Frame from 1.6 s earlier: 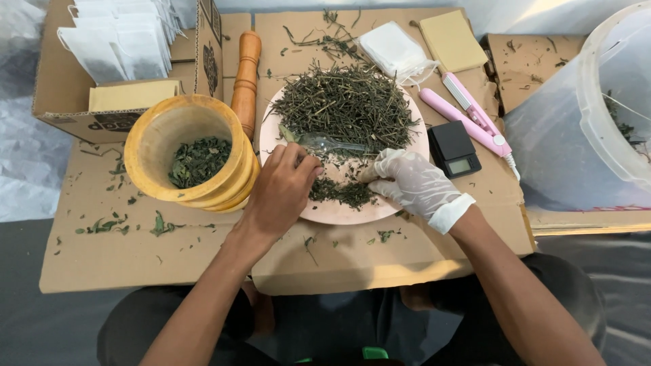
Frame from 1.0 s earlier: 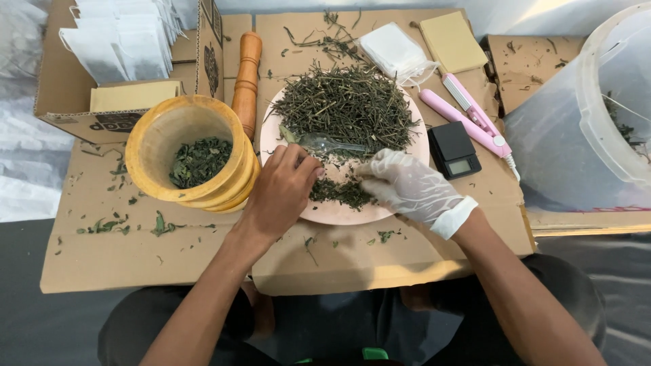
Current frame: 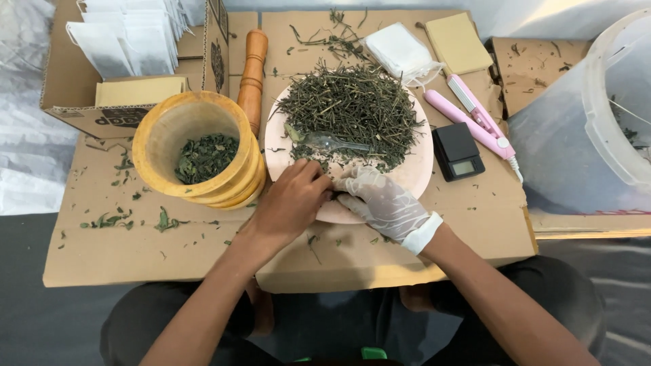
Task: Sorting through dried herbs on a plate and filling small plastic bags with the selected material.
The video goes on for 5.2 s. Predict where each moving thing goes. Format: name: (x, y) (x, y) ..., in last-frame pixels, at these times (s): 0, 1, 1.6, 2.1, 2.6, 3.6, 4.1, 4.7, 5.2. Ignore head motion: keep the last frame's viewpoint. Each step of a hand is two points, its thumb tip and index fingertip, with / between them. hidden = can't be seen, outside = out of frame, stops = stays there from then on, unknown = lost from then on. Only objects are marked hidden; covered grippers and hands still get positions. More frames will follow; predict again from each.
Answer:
small clump of dried green leaf bits: (335, 193) (322, 181) (335, 184) (335, 184) (335, 184) (325, 182) (309, 183) (314, 185) (316, 199)
left hand: (327, 193)/(326, 190) (318, 166)/(318, 166) (325, 168)/(323, 167) (306, 174)/(309, 167) (285, 181)/(300, 161) (300, 180)/(313, 169) (291, 182)/(304, 176) (292, 184)/(307, 179) (316, 179)/(318, 184)
right hand: (339, 197)/(333, 186) (349, 204)/(327, 188) (336, 138)/(333, 129) (178, 126)/(177, 132) (336, 165)/(333, 159) (338, 170)/(331, 159) (333, 186)/(321, 174) (333, 194)/(330, 182) (325, 180)/(325, 172)

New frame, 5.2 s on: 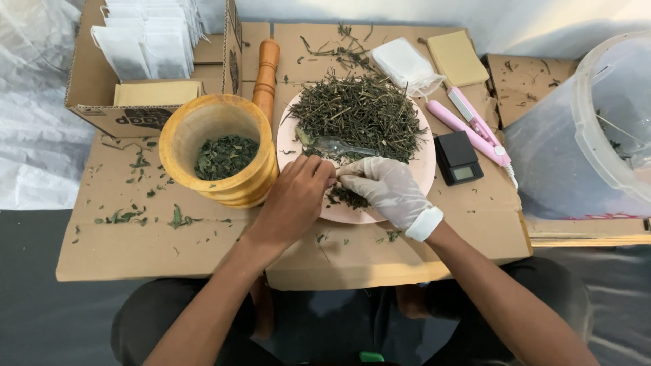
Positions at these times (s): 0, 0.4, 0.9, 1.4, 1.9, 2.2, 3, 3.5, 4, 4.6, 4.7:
left hand: (327, 181)/(329, 185) (325, 173)/(320, 177) (313, 172)/(316, 169) (299, 176)/(310, 165) (314, 179)/(315, 177) (322, 172)/(322, 174) (326, 172)/(318, 169) (317, 169)/(315, 168) (311, 169)/(318, 169) (314, 176)/(317, 170) (318, 172)/(314, 167)
right hand: (336, 182)/(336, 175) (357, 169)/(353, 161) (335, 172)/(328, 160) (325, 174)/(329, 164) (319, 172)/(324, 166) (337, 153)/(334, 154) (378, 124)/(381, 120) (362, 182)/(353, 173) (356, 191)/(344, 177) (300, 111)/(295, 100) (247, 109)/(246, 91)

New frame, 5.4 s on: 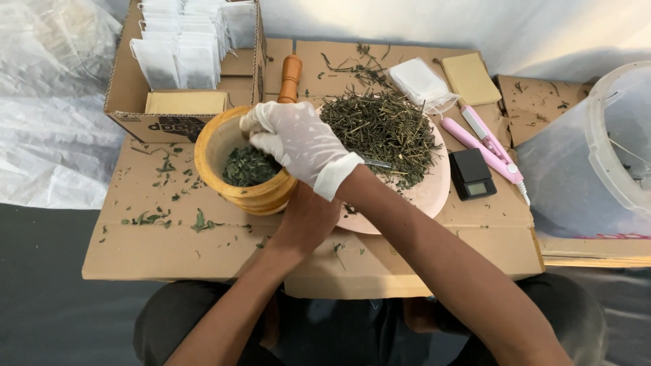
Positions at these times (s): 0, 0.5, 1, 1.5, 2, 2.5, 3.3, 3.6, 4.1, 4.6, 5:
left hand: (339, 189)/(334, 186) (346, 186)/(336, 184) (344, 183)/(334, 180) (351, 188)/(340, 176) (341, 189)/(332, 189) (360, 168)/(367, 174) (378, 191)/(377, 194) (370, 185)/(370, 179) (265, 141)/(267, 154) (384, 207)/(386, 199) (383, 209)/(388, 204)
right hand: (248, 134)/(241, 126) (250, 144)/(249, 132) (243, 155)/(239, 146) (269, 141)/(272, 127) (272, 128)/(268, 123) (331, 133)/(326, 144) (392, 190)/(388, 198) (397, 190)/(391, 199) (395, 192)/(384, 190) (393, 191)/(383, 187) (381, 204)/(376, 198)

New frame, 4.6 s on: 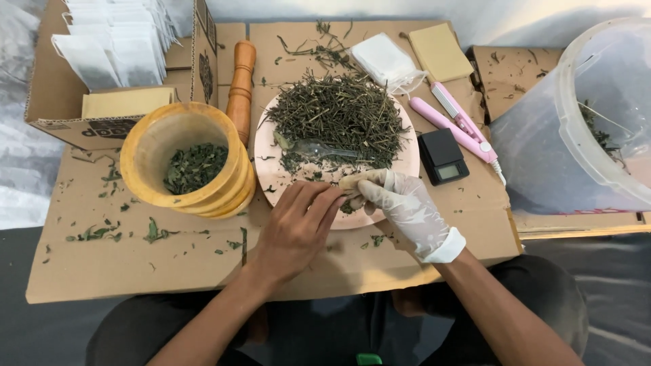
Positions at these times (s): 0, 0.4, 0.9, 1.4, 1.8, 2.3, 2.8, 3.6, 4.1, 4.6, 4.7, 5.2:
small clump of dried green leaf bits: (346, 204) (346, 204) (346, 204) (330, 195) (332, 197) (327, 194) (316, 195) (337, 200) (337, 200) (338, 203) (338, 200) (344, 198)
left hand: (343, 204)/(344, 196) (342, 206)/(347, 201) (191, 138)/(205, 155) (247, 168)/(251, 174) (315, 195)/(318, 189) (303, 179)/(304, 173) (307, 177)/(308, 168) (306, 181)/(301, 179) (317, 199)/(326, 201) (329, 195)/(325, 197) (328, 194)/(323, 193) (322, 185)/(319, 185)
right hand: (355, 185)/(346, 181) (341, 201)/(337, 195) (368, 181)/(363, 182) (349, 211)/(342, 190) (351, 205)/(342, 196) (326, 187)/(320, 178) (323, 204)/(308, 190) (208, 117)/(198, 107) (323, 145)/(320, 141) (339, 204)/(340, 194) (344, 198)/(340, 186) (365, 166)/(363, 166)

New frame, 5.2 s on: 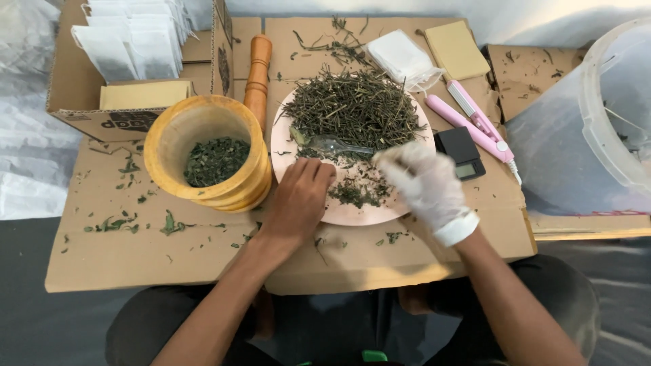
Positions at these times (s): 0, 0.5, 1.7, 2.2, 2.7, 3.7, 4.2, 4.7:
small clump of dried green leaf bits: (355, 193) (347, 191) (326, 197) (326, 197) (326, 197) (326, 197) (314, 190) (328, 193)
left hand: (334, 179)/(330, 180) (330, 172)/(320, 175) (303, 174)/(318, 159) (300, 182)/(306, 186) (287, 182)/(295, 120) (287, 180)/(304, 135) (309, 175)/(319, 173) (321, 172)/(323, 178)
right hand: (378, 162)/(375, 161) (360, 190)/(360, 182) (309, 122)/(307, 118) (184, 94)/(157, 76) (318, 153)/(312, 144) (322, 163)/(316, 158) (326, 177)/(323, 169) (333, 181)/(334, 171)

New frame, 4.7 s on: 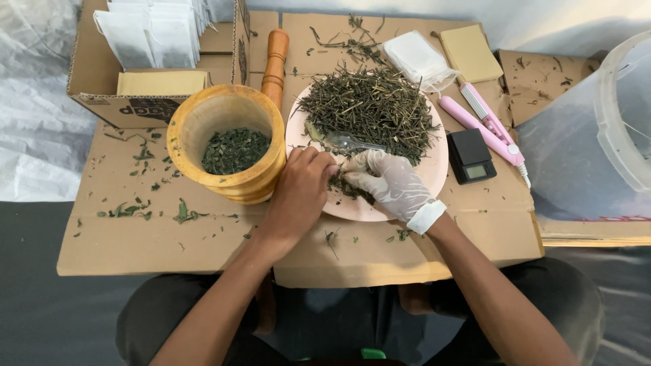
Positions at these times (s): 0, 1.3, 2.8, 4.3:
small clump of dried green leaf bits: (349, 187) (329, 183) (351, 186) (351, 186)
left hand: (335, 169)/(336, 175) (306, 173)/(318, 155) (310, 171)/(317, 171) (311, 175)/(316, 167)
right hand: (345, 179)/(346, 168) (318, 185)/(314, 177) (379, 131)/(383, 132) (339, 163)/(335, 162)

